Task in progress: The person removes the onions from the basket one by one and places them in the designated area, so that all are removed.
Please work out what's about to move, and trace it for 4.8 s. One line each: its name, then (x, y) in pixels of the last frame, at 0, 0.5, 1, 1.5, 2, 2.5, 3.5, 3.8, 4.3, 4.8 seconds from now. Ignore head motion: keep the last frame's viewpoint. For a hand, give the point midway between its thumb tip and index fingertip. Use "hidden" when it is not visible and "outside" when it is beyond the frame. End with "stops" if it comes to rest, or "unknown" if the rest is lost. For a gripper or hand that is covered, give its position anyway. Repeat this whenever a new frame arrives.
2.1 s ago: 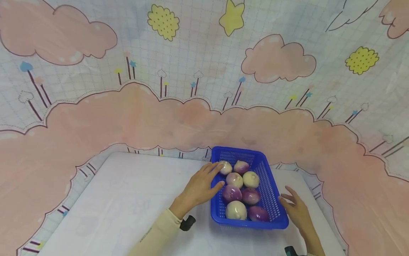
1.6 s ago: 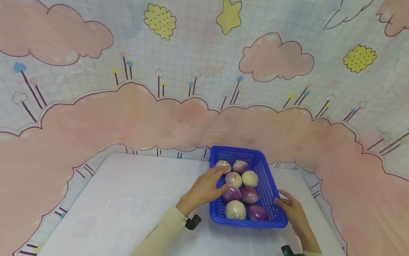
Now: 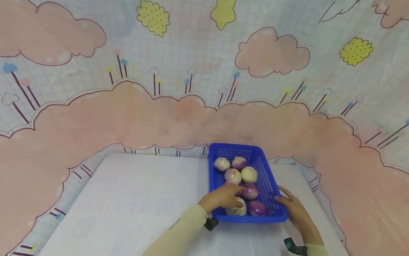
white onion: (237, 208) (238, 208) (237, 207) (240, 201) (237, 187) (218, 172) (193, 170) stops
left hand: (240, 198) (240, 203) (235, 207) (238, 198) (235, 186) (214, 170) (189, 166) (189, 165) (187, 165) (183, 163)

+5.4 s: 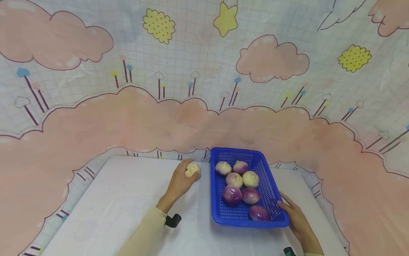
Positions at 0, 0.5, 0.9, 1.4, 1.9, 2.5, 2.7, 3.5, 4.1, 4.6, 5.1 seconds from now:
purple onion: (259, 213) (259, 213) (259, 213) (259, 213) (259, 213) (259, 213) (259, 213) (261, 213) (261, 213) (260, 212) (256, 204)
left hand: (193, 165) (207, 168) (218, 170) (239, 180) (250, 188) (259, 197) (262, 198) (262, 209) (262, 214) (260, 211) (254, 201)

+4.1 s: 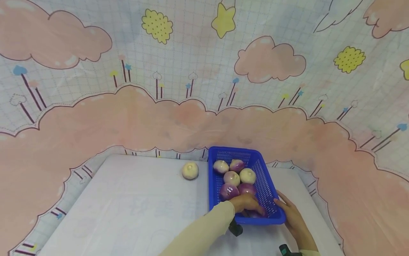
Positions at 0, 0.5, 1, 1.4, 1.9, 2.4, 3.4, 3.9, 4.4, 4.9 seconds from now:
purple onion: (256, 211) (256, 210) (252, 202) (247, 195) (238, 189) (219, 179) (184, 170) (176, 162) (174, 164) (175, 166)
left hand: (257, 211) (256, 208) (250, 198) (244, 192) (235, 185) (216, 176) (181, 169) (173, 161) stops

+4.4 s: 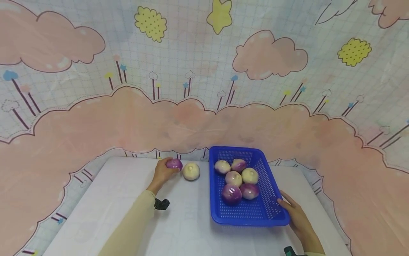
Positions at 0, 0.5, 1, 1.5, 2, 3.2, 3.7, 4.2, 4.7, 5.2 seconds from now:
left hand: (170, 164) (171, 165) (170, 165) (171, 164) (177, 168) (222, 171) (233, 176) (233, 176) (231, 185) (231, 190)

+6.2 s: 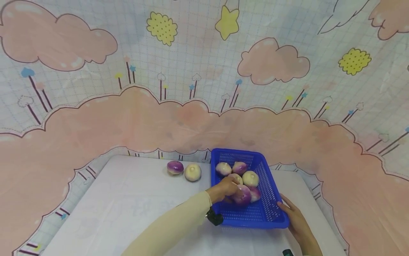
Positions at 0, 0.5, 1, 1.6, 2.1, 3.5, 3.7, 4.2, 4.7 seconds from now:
purple and white onion: (240, 195) (244, 187) (241, 185) (228, 181) (209, 180) (165, 175) (160, 170) (153, 166) (155, 165)
left hand: (238, 190) (239, 182) (237, 180) (222, 177) (205, 177) (161, 174) (154, 169) (149, 166) (150, 165)

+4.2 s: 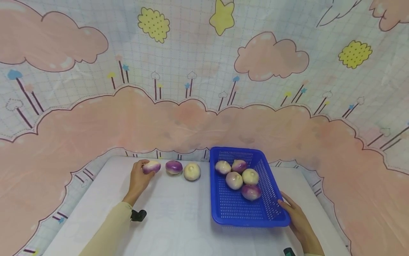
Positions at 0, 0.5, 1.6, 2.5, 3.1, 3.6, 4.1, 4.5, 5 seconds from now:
left hand: (147, 167) (148, 166) (152, 165) (151, 164) (159, 162) (178, 161) (198, 158) (213, 158) (227, 160)

